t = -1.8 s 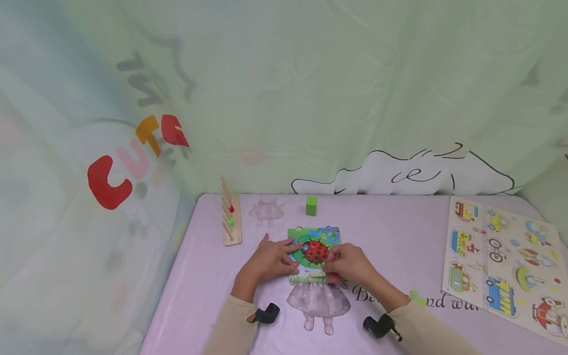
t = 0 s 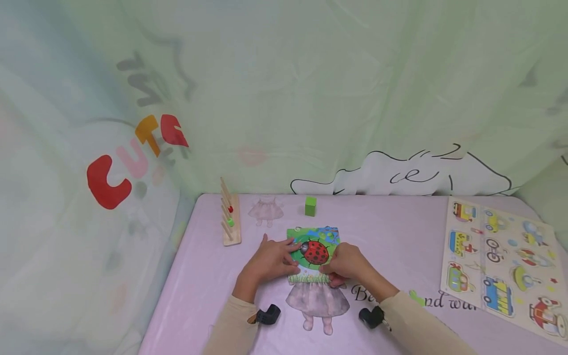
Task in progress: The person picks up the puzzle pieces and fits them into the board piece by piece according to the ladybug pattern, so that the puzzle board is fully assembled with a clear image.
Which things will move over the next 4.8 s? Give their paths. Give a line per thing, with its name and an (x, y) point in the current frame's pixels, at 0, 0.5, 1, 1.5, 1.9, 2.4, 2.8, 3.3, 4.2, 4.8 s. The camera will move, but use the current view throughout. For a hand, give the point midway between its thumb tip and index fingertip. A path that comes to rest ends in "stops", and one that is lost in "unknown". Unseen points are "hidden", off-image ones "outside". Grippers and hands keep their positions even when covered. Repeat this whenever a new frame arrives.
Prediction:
left hand: (312, 269) (318, 269) (322, 261) (324, 271) stops
right hand: (339, 272) (339, 271) (334, 263) (334, 264) (334, 264) (333, 264) (334, 265) (334, 265) (409, 291) (414, 295)

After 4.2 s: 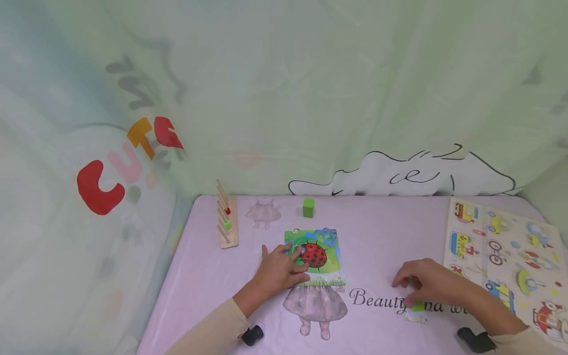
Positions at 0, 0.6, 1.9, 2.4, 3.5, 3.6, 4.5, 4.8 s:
green and white puzzle corner piece: (416, 312) (410, 302) (350, 272) (337, 273) stops
right hand: (408, 295) (414, 300) (363, 263) (352, 262) (347, 266) stops

